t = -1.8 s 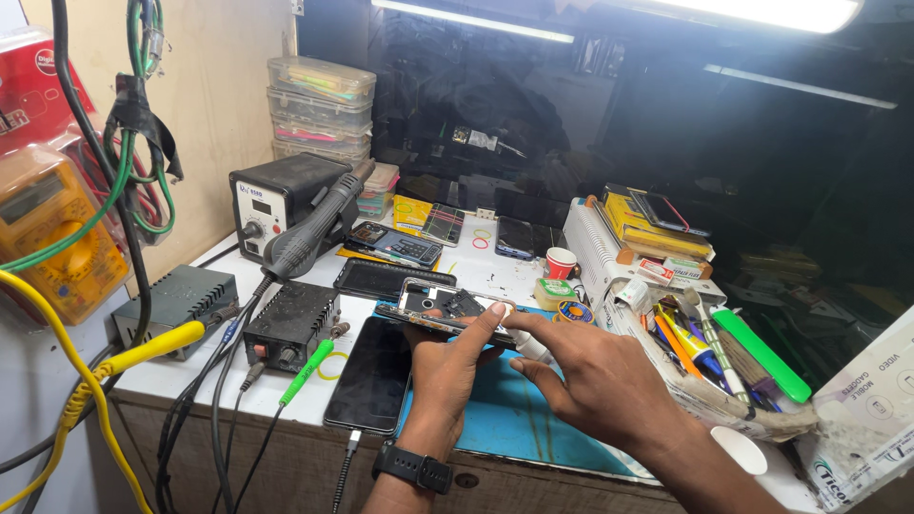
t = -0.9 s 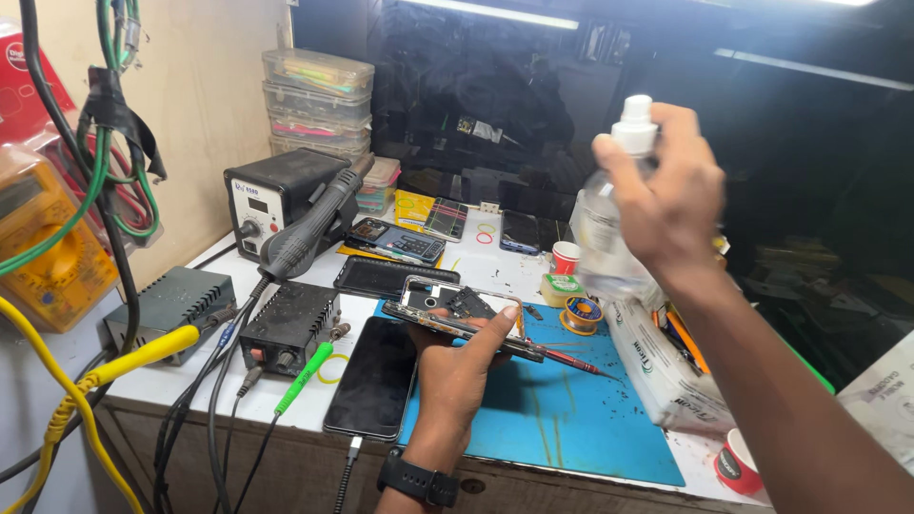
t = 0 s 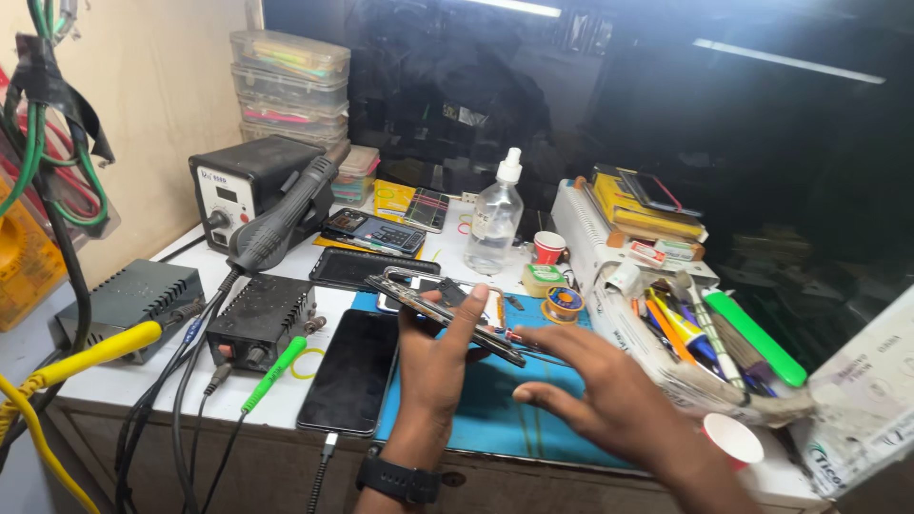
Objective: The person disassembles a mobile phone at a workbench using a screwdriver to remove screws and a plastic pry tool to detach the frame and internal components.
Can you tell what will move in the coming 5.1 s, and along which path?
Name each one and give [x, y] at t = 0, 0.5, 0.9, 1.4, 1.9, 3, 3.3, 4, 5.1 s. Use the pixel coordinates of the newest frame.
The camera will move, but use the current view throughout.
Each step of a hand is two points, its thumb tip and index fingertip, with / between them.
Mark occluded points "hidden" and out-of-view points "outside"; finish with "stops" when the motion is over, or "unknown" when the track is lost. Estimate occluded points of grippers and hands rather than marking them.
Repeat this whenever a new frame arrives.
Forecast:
opened smartphone with black screen: [443, 318] [455, 322] [464, 324] [471, 324] [469, 329] [473, 325] [472, 320] [455, 324] [480, 321]
thin metal pry tool: hidden [530, 356] [538, 363] [545, 363] [540, 371] [542, 361] stops
left hand: [481, 297]/[445, 292] [511, 327]/[461, 291] [523, 330]/[461, 292] [528, 336]/[468, 292] [526, 330]/[459, 305] [537, 334]/[456, 307] [532, 350]/[462, 297] [506, 340]/[490, 320] [524, 349]/[467, 292]
right hand: [524, 396]/[525, 336] [569, 380]/[549, 359] [569, 383]/[554, 365] [583, 381]/[566, 361] [572, 388]/[555, 372] [575, 383]/[556, 362] [581, 378]/[565, 357] [580, 380]/[568, 363] [585, 381]/[561, 355]

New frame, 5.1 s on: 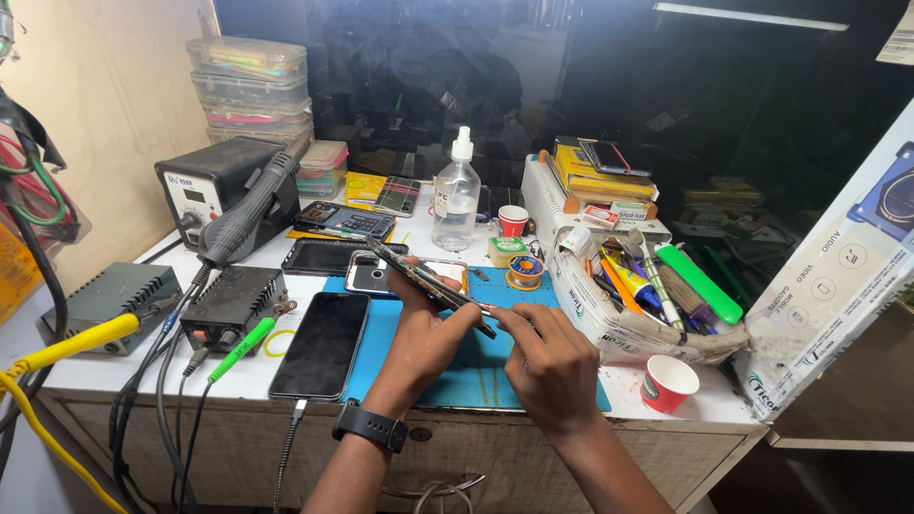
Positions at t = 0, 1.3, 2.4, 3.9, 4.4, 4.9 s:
opened smartphone with black screen: [431, 287] [430, 292] [423, 297] [412, 292] [395, 288] [391, 274]
flat phone battery: [443, 281] [457, 285] [441, 282] [519, 270] [510, 263] [429, 248]
thin metal pry tool: [486, 311] [483, 304] [484, 312] [573, 276] [554, 271] [471, 237]
left hand: [472, 309]/[419, 262] [456, 306]/[448, 272] [418, 282]/[450, 276] [398, 273]/[443, 271] [370, 266]/[406, 263] [347, 258]/[414, 258]
right hand: [523, 329]/[496, 307] [520, 322]/[501, 292] [468, 310]/[465, 286] [543, 258]/[534, 271] [513, 274]/[537, 257] [445, 256]/[459, 239]

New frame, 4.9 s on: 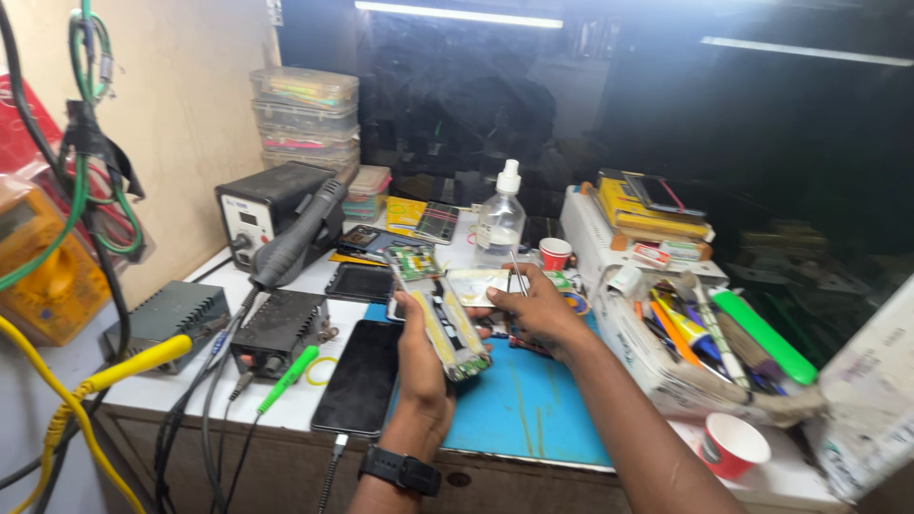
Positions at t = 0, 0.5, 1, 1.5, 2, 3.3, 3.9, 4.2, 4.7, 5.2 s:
opened smartphone with black screen: [438, 311] [440, 311] [445, 314] [449, 317] [477, 321] [483, 326] [476, 323] [471, 322] [466, 319] [459, 318]
flat phone battery: [478, 287] [480, 290] [490, 297] [495, 305] stops
thin metal pry tool: [517, 274] [521, 282] [527, 288] [531, 288] hidden hidden hidden hidden hidden hidden
left hand: [396, 294]/[462, 295] [395, 296]/[461, 298] [398, 297]/[464, 301] [407, 297]/[470, 302] [442, 290]/[495, 302] [460, 294]/[502, 320] [448, 293]/[497, 311] [437, 291]/[491, 309] [436, 291]/[489, 305] [427, 290]/[483, 300]
right hand: [491, 293]/[504, 274] [488, 300]/[514, 296] [506, 309]/[519, 305] [538, 294]/[539, 283] [488, 294]/[496, 284] [495, 296]/[501, 288] [495, 294]/[503, 290] [493, 297]/[488, 269] [490, 298]/[493, 292] [487, 308]/[485, 274]

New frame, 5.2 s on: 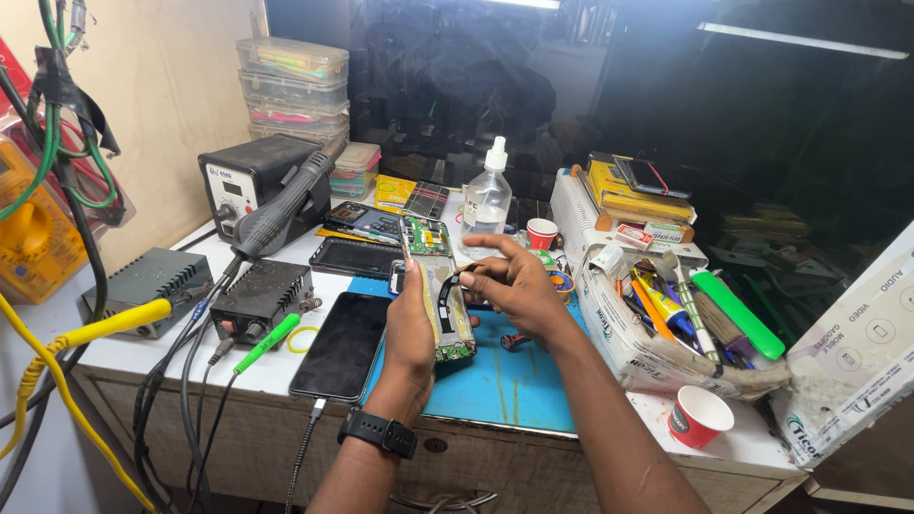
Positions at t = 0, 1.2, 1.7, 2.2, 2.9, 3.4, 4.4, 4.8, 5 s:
opened smartphone with black screen: [438, 290] [436, 288] [414, 285] [416, 286] [424, 284] [435, 293] [424, 282] stops
left hand: [406, 262]/[463, 273] [402, 259]/[457, 269] [370, 265]/[429, 264] [368, 265]/[425, 262] [375, 261]/[439, 259] [378, 258]/[448, 263] [380, 263]/[440, 261] [389, 263]/[445, 268] [393, 263]/[446, 271]
right hand: [468, 281]/[467, 249] [514, 230]/[485, 255] [464, 327]/[450, 255] [463, 320]/[456, 261] [473, 267]/[469, 247] [494, 246]/[484, 249] [637, 220]/[566, 212] [502, 253]/[512, 245] [515, 254]/[517, 247]

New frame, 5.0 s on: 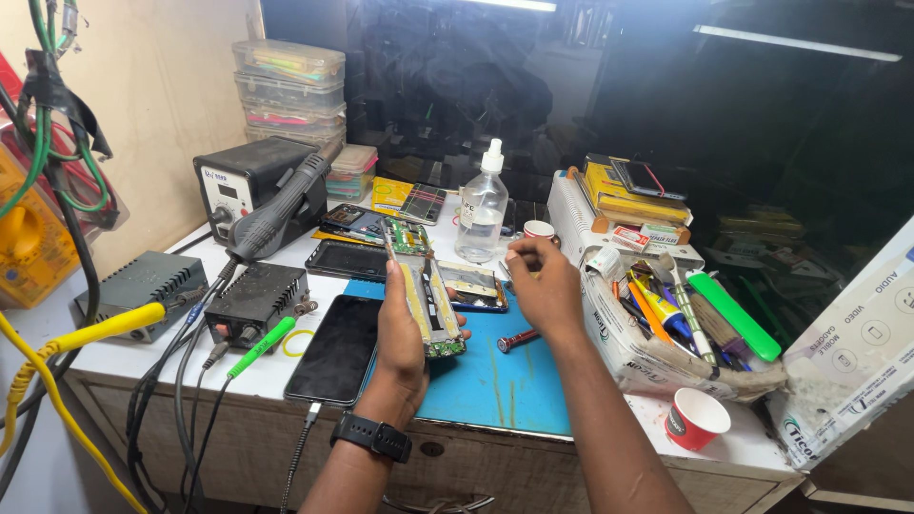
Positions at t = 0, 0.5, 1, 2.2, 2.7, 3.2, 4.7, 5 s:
opened smartphone with black screen: [424, 288] [444, 270] [454, 270] [455, 275] [416, 271] [423, 267] [467, 247] [459, 251]
green utility knife: [733, 314] [733, 314] [728, 316] [630, 263] [551, 321] [535, 277] [585, 222] [586, 229]
red precision screwdriver: [521, 338] [521, 338] [521, 338] [521, 338] [521, 338] [491, 278] [508, 298] [508, 298]
left hand: [389, 266]/[443, 274] [451, 274]/[435, 238] [498, 301]/[421, 235] [490, 309]/[422, 241] [460, 287]/[383, 242] [466, 289]/[384, 238] [501, 253]/[445, 201] [493, 250]/[436, 201]
right hand: [511, 256]/[513, 250] [521, 257]/[520, 246] [735, 303]/[738, 292] [562, 265]/[600, 255] [544, 332]/[514, 312] [505, 274]/[515, 257] [600, 215]/[590, 215] [595, 217]/[585, 219]

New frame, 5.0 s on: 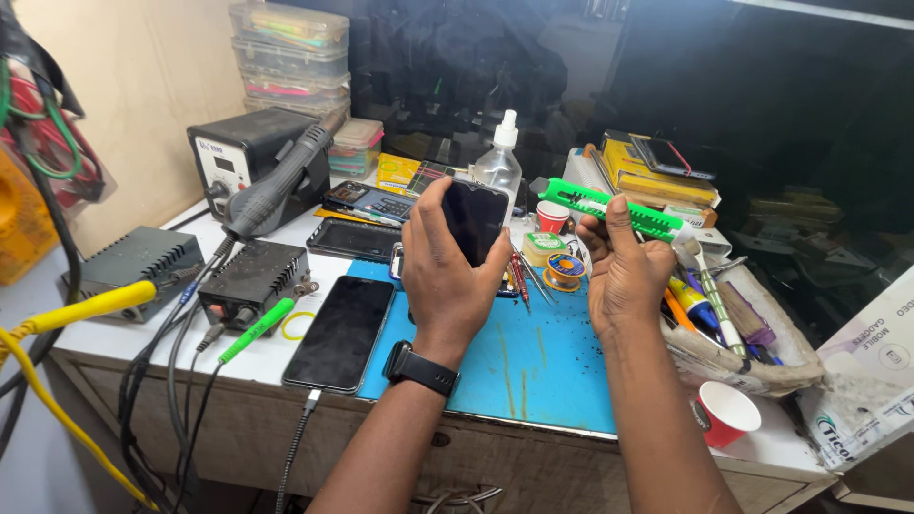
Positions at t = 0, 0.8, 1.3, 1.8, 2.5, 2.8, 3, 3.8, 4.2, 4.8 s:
opened smartphone with black screen: [471, 234] [489, 236] [491, 239] [492, 242] [495, 241] [495, 239] [497, 239] [497, 241] [504, 241] [507, 248]
green utility knife: [614, 211] [606, 207] [604, 209] [615, 207] [632, 202] [631, 200] [629, 200] [633, 202] [640, 201] [639, 200]
left hand: [507, 234]/[446, 178] [523, 251]/[483, 177] [528, 254]/[489, 179] [530, 255]/[504, 183] [530, 247]/[506, 186] [532, 249]/[507, 185] [533, 251]/[510, 187] [536, 252]/[509, 187] [538, 255]/[520, 189] [548, 259]/[535, 203]
right hand: [620, 199]/[608, 202] [609, 204]/[596, 196] [605, 205]/[596, 198] [628, 197]/[604, 190] [640, 198]/[640, 181] [638, 197]/[641, 181] [637, 198]/[639, 181] [635, 200]/[644, 182] [653, 197]/[648, 184] [663, 194]/[647, 183]

